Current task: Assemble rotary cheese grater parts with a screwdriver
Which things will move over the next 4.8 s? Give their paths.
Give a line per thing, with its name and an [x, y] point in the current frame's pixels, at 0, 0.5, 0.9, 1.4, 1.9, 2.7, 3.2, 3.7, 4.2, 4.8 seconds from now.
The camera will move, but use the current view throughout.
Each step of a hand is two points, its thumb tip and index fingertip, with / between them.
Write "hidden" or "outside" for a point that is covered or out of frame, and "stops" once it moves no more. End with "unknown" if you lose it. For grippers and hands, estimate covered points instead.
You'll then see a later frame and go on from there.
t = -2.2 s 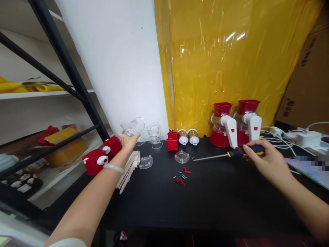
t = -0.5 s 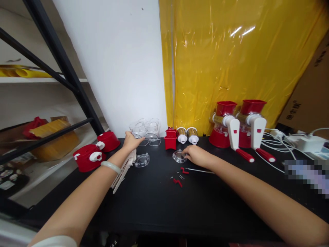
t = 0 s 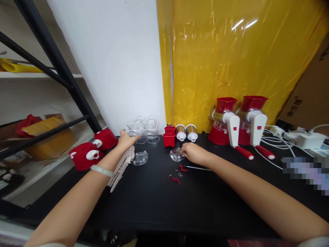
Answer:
clear round plastic lid: [177, 154] [169, 154] [154, 152] [139, 150] [140, 150] [140, 154] stops
left hand: [141, 135]/[125, 130] [159, 164]/[161, 147] [152, 153]/[151, 153] [143, 152]/[143, 153] [128, 145]/[128, 143] [135, 162]/[137, 152] [137, 163]/[138, 155] stops
right hand: [184, 155]/[181, 157] [173, 155]/[172, 155] [160, 146]/[158, 141] [138, 158]/[136, 142] [138, 161]/[136, 147] [139, 163]/[137, 150] [140, 166]/[137, 150] [142, 165]/[139, 150] [143, 166]/[140, 150] [143, 164]/[141, 147]

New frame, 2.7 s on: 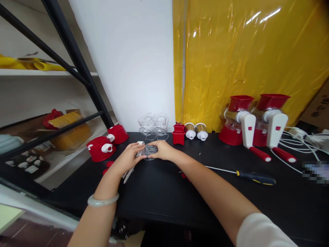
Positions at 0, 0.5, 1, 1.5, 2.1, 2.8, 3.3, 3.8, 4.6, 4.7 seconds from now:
left hand: [146, 157]/[147, 147] [147, 157]/[148, 150] [147, 158]/[148, 151] [148, 158]/[149, 151] [148, 157]/[149, 150] [148, 157]/[149, 146] [148, 158]/[147, 143] [148, 154]/[145, 139] [139, 145]/[141, 144] [139, 144]/[140, 144]
right hand: [149, 158]/[147, 146] [149, 161]/[147, 145] [152, 160]/[149, 145] [153, 161]/[149, 145] [153, 159]/[151, 143] [153, 160]/[151, 143] [154, 160]/[151, 143] [153, 157]/[152, 139] [228, 115]/[250, 102] [230, 118]/[251, 102]

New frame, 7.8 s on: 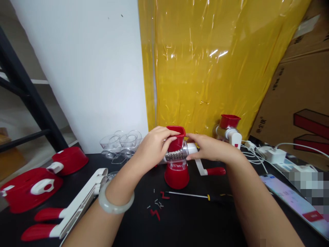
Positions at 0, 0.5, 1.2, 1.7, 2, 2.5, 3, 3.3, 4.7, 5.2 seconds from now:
red food pusher: [175, 138] [166, 119] [156, 137] [166, 136] [146, 120] [154, 139] [155, 139] [154, 139] [152, 141] [153, 142]
left hand: [175, 137]/[181, 135] [157, 123]/[163, 116] [147, 123]/[148, 130] [166, 138]/[163, 131] [145, 123]/[140, 118] [154, 140]/[151, 135] [154, 144]/[150, 139] [151, 143]/[148, 140] [157, 133]/[154, 133] [184, 184]/[166, 150]
right hand: [188, 158]/[181, 137] [188, 158]/[181, 138] [169, 157]/[167, 121] [171, 148]/[168, 120] [176, 140]/[175, 115] [177, 143]/[172, 126] [179, 143]/[173, 130] [179, 143]/[174, 130] [182, 148]/[176, 127] [181, 151]/[180, 130]

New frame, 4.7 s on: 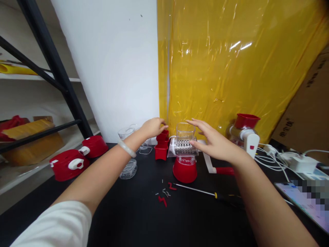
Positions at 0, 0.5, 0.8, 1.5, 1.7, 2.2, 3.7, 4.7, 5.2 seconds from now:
red grater base with clear housing: [186, 159] [186, 158] [191, 155] [204, 152] [193, 156] [186, 156] [188, 160] stops
white crank handle with red grip: [209, 165] [211, 166] [216, 168] [196, 173] [173, 166] [167, 161] [174, 146] stops
metal grating drum: [184, 145] [185, 146] [189, 142] [201, 131] [194, 135] [184, 141] [193, 148] stops
left hand: [168, 128]/[165, 128] [190, 175]/[176, 143] [204, 167]/[182, 137] [223, 136]/[211, 124] [200, 148]/[198, 131] [181, 150]/[191, 132] [178, 142]/[176, 145] stops
right hand: [191, 143]/[186, 122] [190, 146]/[190, 126] [192, 141]/[197, 121] [212, 134]/[216, 104] [199, 147]/[202, 111] [184, 169]/[185, 131] [198, 155]/[195, 148] [197, 155]/[198, 152] [198, 155]/[197, 150]

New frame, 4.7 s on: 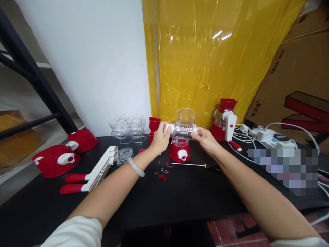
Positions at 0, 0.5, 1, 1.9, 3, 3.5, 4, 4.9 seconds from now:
red grater base with clear housing: [180, 141] [181, 140] [188, 140] [181, 143] stops
white crank handle with red grip: [166, 130] [167, 129] [148, 133] [98, 142] [139, 173] stops
metal grating drum: [184, 130] [184, 129] [197, 129] [187, 131] hidden hidden hidden hidden
right hand: [189, 134]/[189, 132] [189, 133]/[189, 131] [199, 130]/[197, 128] [192, 134]/[191, 131] [182, 125]/[185, 126] unknown

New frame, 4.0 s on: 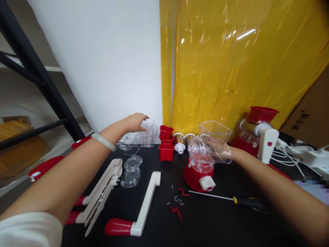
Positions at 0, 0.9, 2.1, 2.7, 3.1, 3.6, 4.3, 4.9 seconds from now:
red food pusher: [166, 132] [166, 132] [172, 131] [171, 131] [170, 132] [171, 133] [173, 139] [170, 132]
left hand: [147, 131]/[148, 119] [152, 138]/[151, 132] [167, 133]/[167, 133] [169, 132]/[168, 132] [166, 132]/[168, 132] [172, 133]/[170, 130] [155, 158]/[155, 150] [166, 133]/[166, 131]

